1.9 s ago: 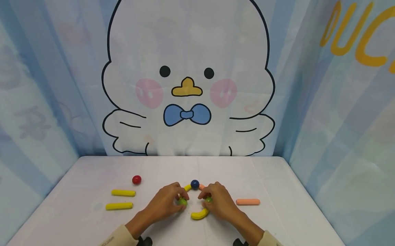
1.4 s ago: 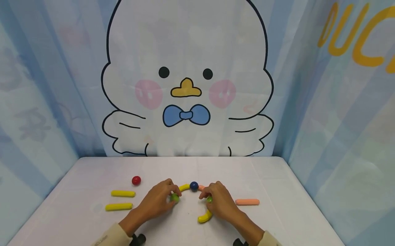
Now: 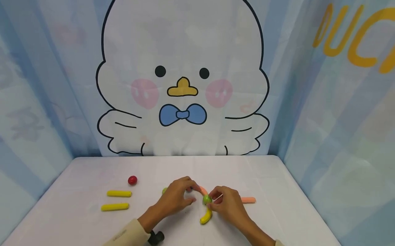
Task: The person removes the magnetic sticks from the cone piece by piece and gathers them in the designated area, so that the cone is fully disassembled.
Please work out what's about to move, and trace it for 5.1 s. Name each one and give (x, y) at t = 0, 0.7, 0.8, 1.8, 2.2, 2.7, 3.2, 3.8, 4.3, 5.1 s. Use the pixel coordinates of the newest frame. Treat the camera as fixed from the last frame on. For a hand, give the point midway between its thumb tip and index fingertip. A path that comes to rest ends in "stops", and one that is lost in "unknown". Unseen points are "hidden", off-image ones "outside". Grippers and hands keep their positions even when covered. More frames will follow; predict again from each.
green magnetic ball: (165, 192) (165, 192) (165, 192) (165, 192) (165, 192) (166, 190) (169, 186) (181, 180) (182, 179) (185, 179)
green magnetic ball: (207, 200) (207, 196) (207, 196) (206, 196) (206, 198) (205, 201) (203, 203) (196, 203) (194, 203) (185, 203)
dark blue magnetic ball: hidden hidden hidden hidden hidden hidden (191, 183) (203, 183) (203, 184) (204, 186)
curved yellow magnetic stick: (207, 216) (208, 211) (208, 211) (225, 211) (238, 214) (243, 220) (244, 224) (244, 224) hidden hidden
curved yellow magnetic stick: (177, 185) (175, 184) (175, 184) (175, 184) (175, 184) (177, 183) (180, 182) (193, 178) (194, 177) (196, 179)
curved pink magnetic stick: (203, 191) hidden hidden hidden hidden hidden hidden (206, 194) (204, 197) (205, 201)
left hand: (199, 194) (209, 194) (209, 193) (208, 195) (209, 198) (209, 202) (210, 204) (203, 204) (200, 203) (192, 204)
right hand: (209, 201) (208, 203) (208, 203) (221, 203) (233, 206) (239, 212) (233, 205) (217, 197) (207, 188) (203, 189)

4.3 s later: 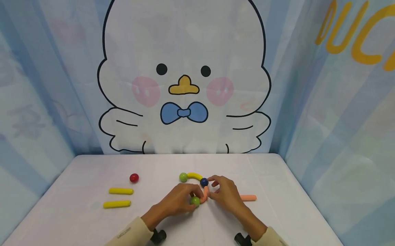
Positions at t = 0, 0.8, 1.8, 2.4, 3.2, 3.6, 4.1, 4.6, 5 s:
green magnetic ball: (183, 177) (186, 177) (186, 177) (186, 177) (186, 177) (184, 179) (181, 181) stops
green magnetic ball: (195, 201) (187, 201) (145, 182) (128, 177) (125, 176) stops
curved yellow magnetic stick: (195, 176) (197, 177) (197, 178) (197, 178) (197, 178) (195, 178) (193, 180) (188, 183) (191, 183)
left hand: (201, 201) (193, 202) (152, 181) (134, 176) (131, 175) (135, 173) (164, 177) (189, 185) (197, 186)

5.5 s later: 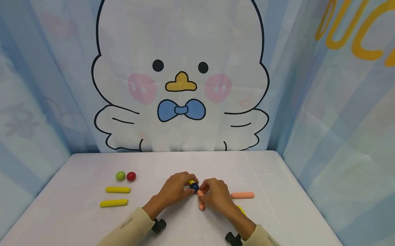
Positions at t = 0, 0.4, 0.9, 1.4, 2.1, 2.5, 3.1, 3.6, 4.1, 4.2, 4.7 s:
green magnetic ball: (174, 178) (174, 176) (175, 175) (177, 174) (177, 174) (177, 174) (177, 174) (177, 174) (180, 173) stops
dark blue magnetic ball: (194, 187) (193, 188) (191, 188) (190, 189) stops
curved pink magnetic stick: (202, 200) (202, 202) (204, 203) (208, 202) (214, 204) (219, 205) (228, 208) (233, 211) (230, 215) (230, 215) (231, 221)
right hand: (200, 193) (199, 197) (200, 198) (205, 196) (210, 196) (214, 196) (223, 199) (227, 203) (225, 206) (225, 206) (215, 197)

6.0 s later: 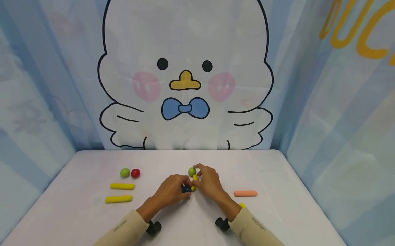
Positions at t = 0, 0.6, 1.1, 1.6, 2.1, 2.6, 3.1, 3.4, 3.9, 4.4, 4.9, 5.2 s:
dark blue magnetic ball: (186, 189) (177, 191) (163, 181) (153, 173) (147, 166) (139, 161) (136, 159) (136, 160) stops
left hand: (192, 190) (185, 193) (171, 182) (160, 173) (153, 167) (147, 163) (144, 160) (143, 160) (142, 163) (142, 162) (143, 159) (146, 157)

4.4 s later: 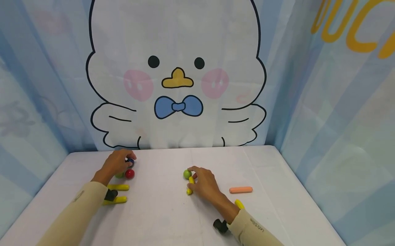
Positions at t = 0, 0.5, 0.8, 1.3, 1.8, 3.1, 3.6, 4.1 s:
curved yellow magnetic stick: (191, 185) (191, 185) (191, 185) (190, 186) (190, 187) (189, 205) (202, 207) (215, 209)
left hand: (136, 162) (137, 159) (140, 157) (166, 167) (186, 176) stops

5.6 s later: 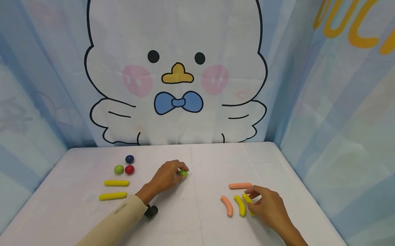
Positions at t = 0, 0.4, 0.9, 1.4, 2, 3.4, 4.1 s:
green magnetic ball: (183, 174) (184, 174) (183, 174) (183, 173) (184, 174) (140, 156) (116, 156)
left hand: (187, 174) (188, 174) (188, 174) (187, 174) (188, 173) (145, 156) (123, 155)

